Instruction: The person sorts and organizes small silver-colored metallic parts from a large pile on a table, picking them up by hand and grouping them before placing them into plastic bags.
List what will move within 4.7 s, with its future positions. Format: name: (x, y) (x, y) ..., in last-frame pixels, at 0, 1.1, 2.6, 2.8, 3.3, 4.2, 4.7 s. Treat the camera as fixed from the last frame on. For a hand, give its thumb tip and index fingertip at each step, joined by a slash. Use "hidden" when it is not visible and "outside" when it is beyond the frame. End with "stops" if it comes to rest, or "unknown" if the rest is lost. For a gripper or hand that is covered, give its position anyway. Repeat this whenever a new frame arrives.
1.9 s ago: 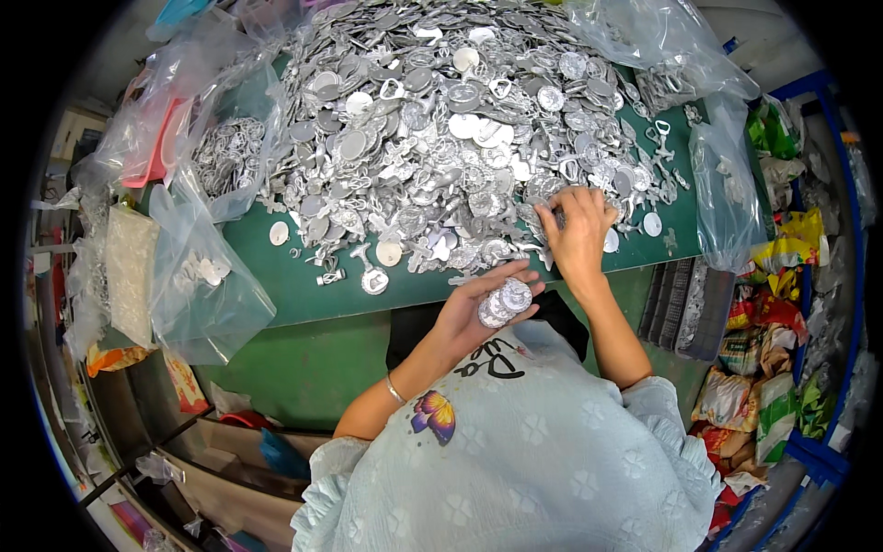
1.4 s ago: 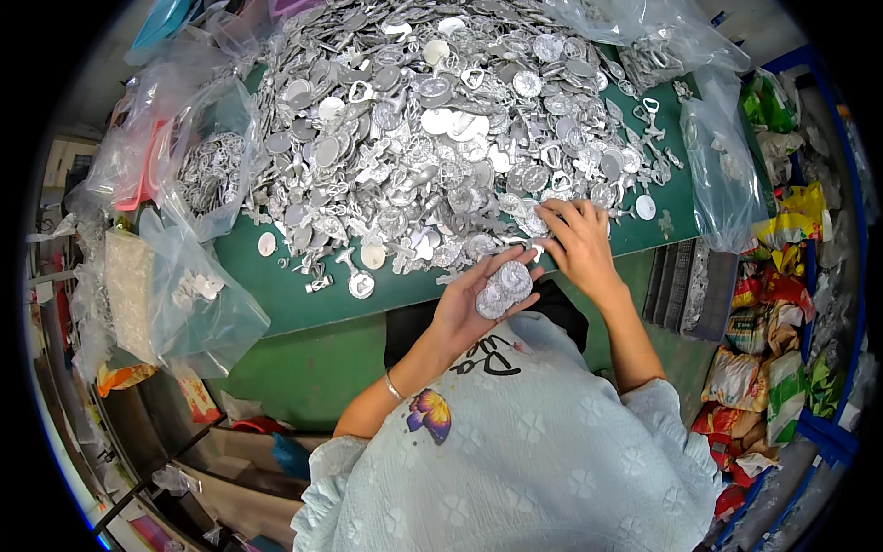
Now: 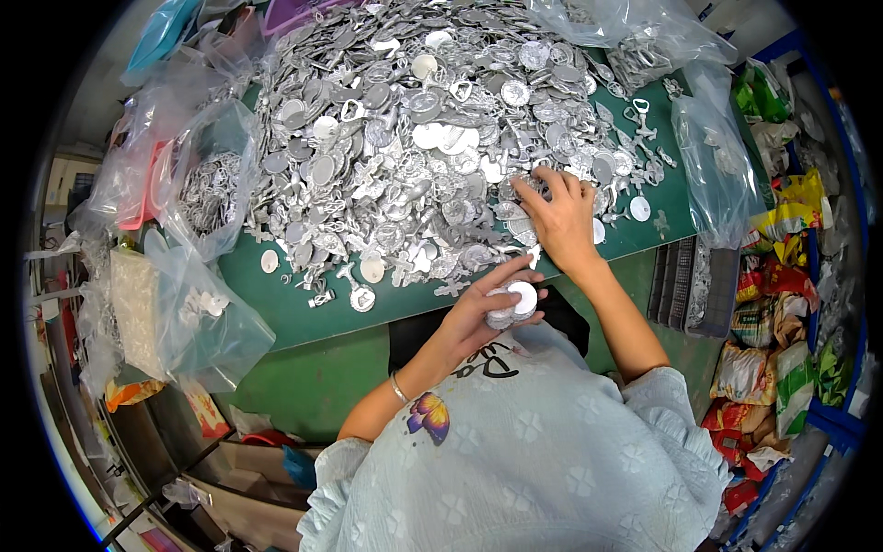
handful of silver medallions: (512, 304) (502, 297) (494, 312) (491, 310) (484, 302) (465, 289) (457, 291)
left hand: (517, 283)/(531, 259) (490, 256)/(525, 254) (493, 278)/(517, 262) (497, 278)/(512, 248) (470, 261)/(507, 252) (441, 251)/(479, 236) (442, 263)/(478, 241)
right hand: (525, 207)/(521, 182) (511, 229)/(506, 211) (464, 165)/(481, 150) (491, 179)/(497, 174) (478, 165)/(497, 164) (481, 260)/(481, 245) (471, 194)/(462, 191)

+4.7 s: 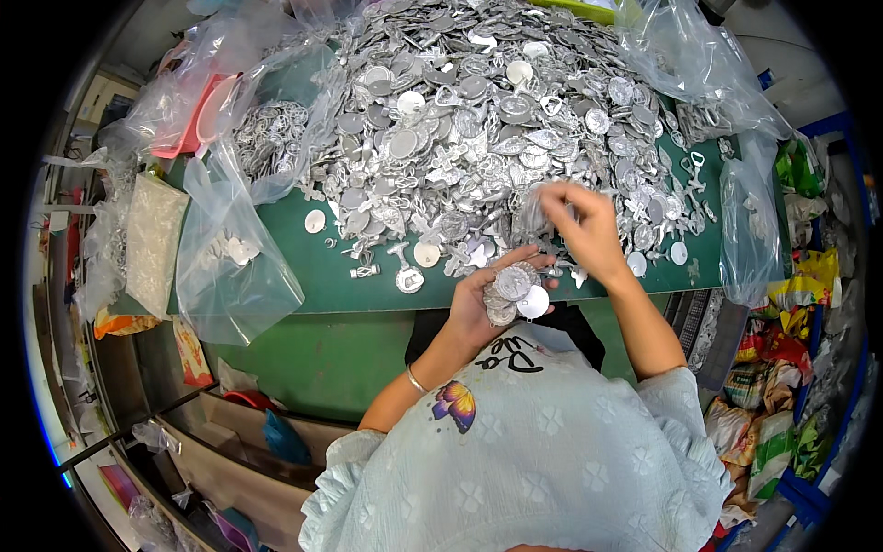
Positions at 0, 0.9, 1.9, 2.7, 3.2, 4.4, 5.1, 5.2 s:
handful of silver medallions: (515, 293) (252, 267) (231, 243) stops
stack of silver medallions: hidden hidden hidden (495, 259) (470, 304) (456, 311) (456, 327) (450, 329)
left hand: (499, 263)/(536, 249) (237, 266)/(241, 240) (513, 273)/(527, 258) (493, 233)/(506, 204) (470, 277)/(492, 267) (450, 292)/(467, 275) (456, 306)/(474, 294) (445, 305)/(467, 291)
right hand: (544, 204)/(536, 199) (523, 263)/(517, 259) (523, 127)/(521, 99) (540, 232)/(537, 205) (488, 243)/(485, 216) (462, 243)/(456, 224) (444, 267)/(432, 249) (442, 258)/(433, 245)

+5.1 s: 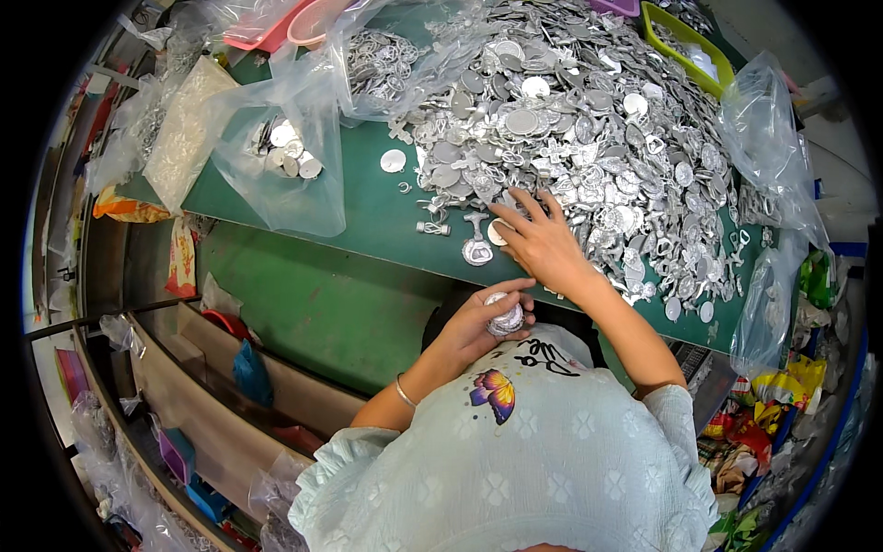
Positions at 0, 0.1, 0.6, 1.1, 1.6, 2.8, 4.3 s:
stack of silver medallions: (504, 313) (499, 313) (491, 326) (476, 288) (465, 273) (474, 245) (514, 210)
left hand: (513, 292)/(528, 287) (505, 287)/(524, 282) (486, 287)/(515, 304) (463, 258)/(489, 254) (440, 244)/(469, 237) (452, 222)/(477, 209) (504, 178)/(519, 170)
right hand: (509, 251)/(505, 231) (511, 242)/(508, 227) (480, 267)/(472, 249) (486, 266)/(488, 260) (469, 171)/(461, 164) (523, 146)/(533, 130) (537, 204)/(541, 194)

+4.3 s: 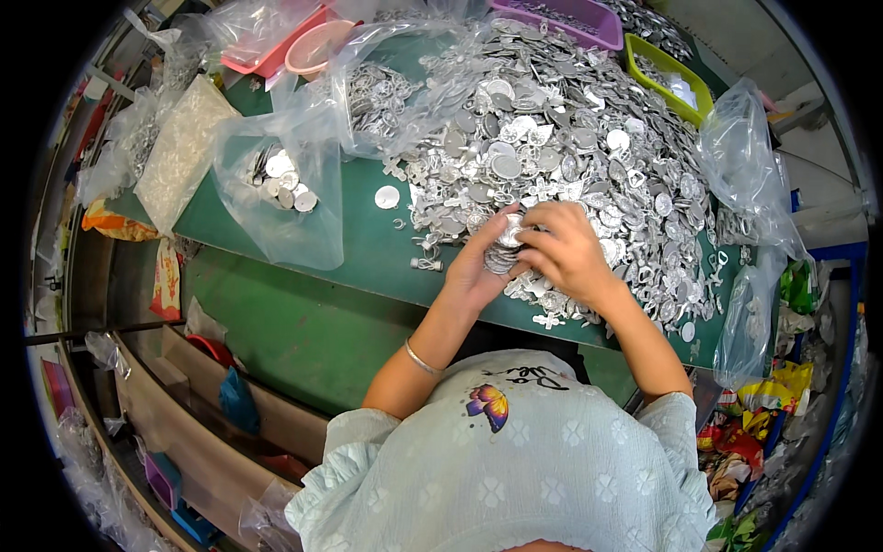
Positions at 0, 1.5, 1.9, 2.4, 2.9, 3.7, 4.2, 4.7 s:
stack of silver medallions: (504, 246) (292, 192) stops
handful of silver medallions: hidden hidden (522, 257) hidden hidden hidden (481, 215) (502, 206)
left hand: (496, 216)/(509, 207) (489, 191)/(495, 172) (519, 233)/(537, 232) (476, 194)/(473, 173) (488, 167)/(484, 146) (499, 162)/(501, 158) (487, 186)/(492, 171) (513, 177)/(515, 158)
right hand: (528, 241)/(532, 232) (599, 185)/(595, 175) (579, 182)/(586, 166) (529, 164)/(531, 160) (560, 168)/(555, 156) (539, 161)/(539, 153) (507, 162)/(513, 159) (517, 118)/(524, 110)

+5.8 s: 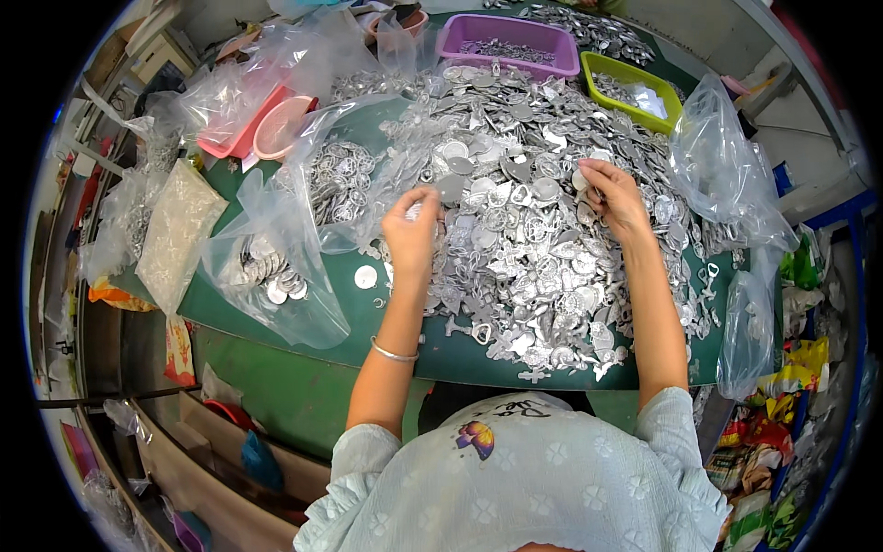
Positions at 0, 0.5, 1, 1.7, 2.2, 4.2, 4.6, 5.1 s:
handful of silver medallions: (414, 213) (497, 263) (494, 252) (481, 181) (545, 293) (594, 310) (596, 308) (601, 316)
left hand: (435, 197)/(436, 192) (494, 220)/(510, 219) (509, 227)/(514, 210) (500, 150)/(502, 151) (547, 258)/(565, 262) (594, 269)/(608, 278) (608, 294)/(609, 272) (614, 290)/(618, 278)
right hand: (582, 169)/(578, 167) (505, 232)/(507, 206) (593, 178)/(589, 177) (588, 178)/(594, 171) (571, 306)/(578, 287) (627, 245)/(644, 232) (618, 244)/(637, 232) (661, 220)/(671, 224)

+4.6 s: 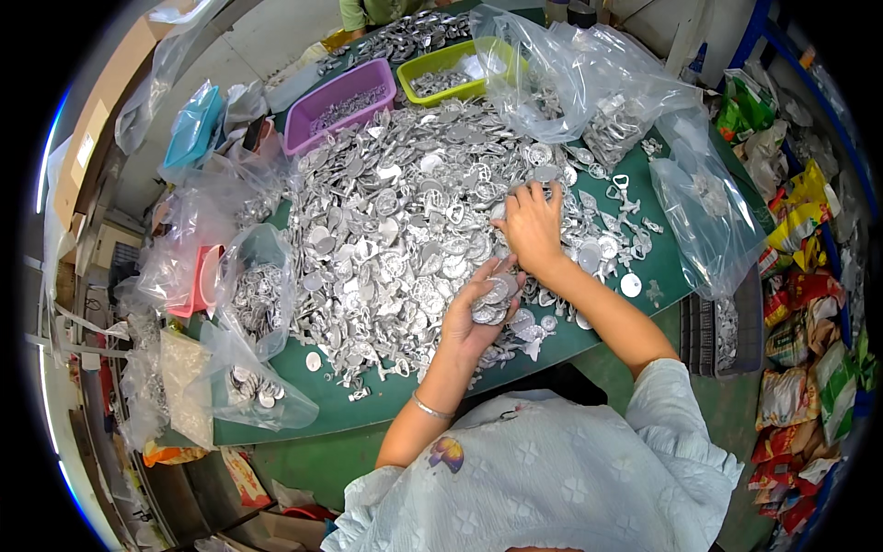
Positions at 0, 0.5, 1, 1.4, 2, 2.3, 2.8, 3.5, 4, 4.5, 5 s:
handful of silver medallions: (493, 298) (500, 303) (515, 308) (509, 297) (509, 289) (514, 301) (510, 285) (515, 285) (502, 296) (316, 398) hidden
left hand: (490, 282)/(494, 257) (493, 275)/(504, 257) (515, 291)/(522, 269) (500, 262)/(516, 256) (508, 270)/(518, 251) (513, 277)/(526, 262) (480, 255)/(512, 248) (494, 258)/(522, 240) (496, 275)/(508, 261) (293, 394)/(292, 385) (255, 385)/(233, 377)
right hand: (498, 223)/(510, 200) (540, 169)/(557, 164) (537, 179)/(551, 162) (530, 201)/(537, 186) (554, 168)/(560, 160) (531, 172)/(546, 160) (526, 258)/(524, 244) (553, 174)/(561, 170) (547, 262)/(540, 257) (526, 285)/(518, 284) (545, 304)/(542, 303)

